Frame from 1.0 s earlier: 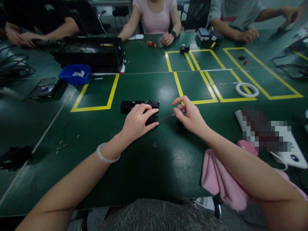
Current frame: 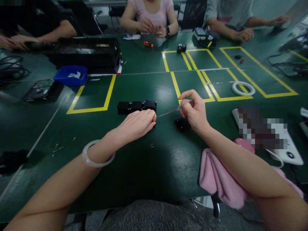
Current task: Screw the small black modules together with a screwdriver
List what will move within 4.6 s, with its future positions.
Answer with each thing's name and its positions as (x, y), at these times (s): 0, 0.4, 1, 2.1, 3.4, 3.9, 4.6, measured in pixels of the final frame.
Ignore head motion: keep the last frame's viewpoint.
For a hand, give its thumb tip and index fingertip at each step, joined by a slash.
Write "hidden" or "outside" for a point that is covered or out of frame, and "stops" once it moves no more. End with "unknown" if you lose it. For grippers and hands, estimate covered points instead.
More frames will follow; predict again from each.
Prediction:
small purple-handled screwdriver: (177, 110) (177, 109) (175, 100) (172, 109) (170, 114) stops
left hand: (153, 124)/(151, 124) (148, 143)/(147, 145) (151, 122)/(153, 118) (154, 126)/(156, 116) (153, 127)/(159, 119) (154, 127)/(156, 118) (154, 127)/(156, 118)
right hand: (179, 102)/(180, 100) (178, 101)/(179, 101) (176, 98)/(178, 101) (172, 103)/(171, 107) (169, 111)/(167, 111) (169, 110)/(166, 112) (168, 108)/(170, 108)

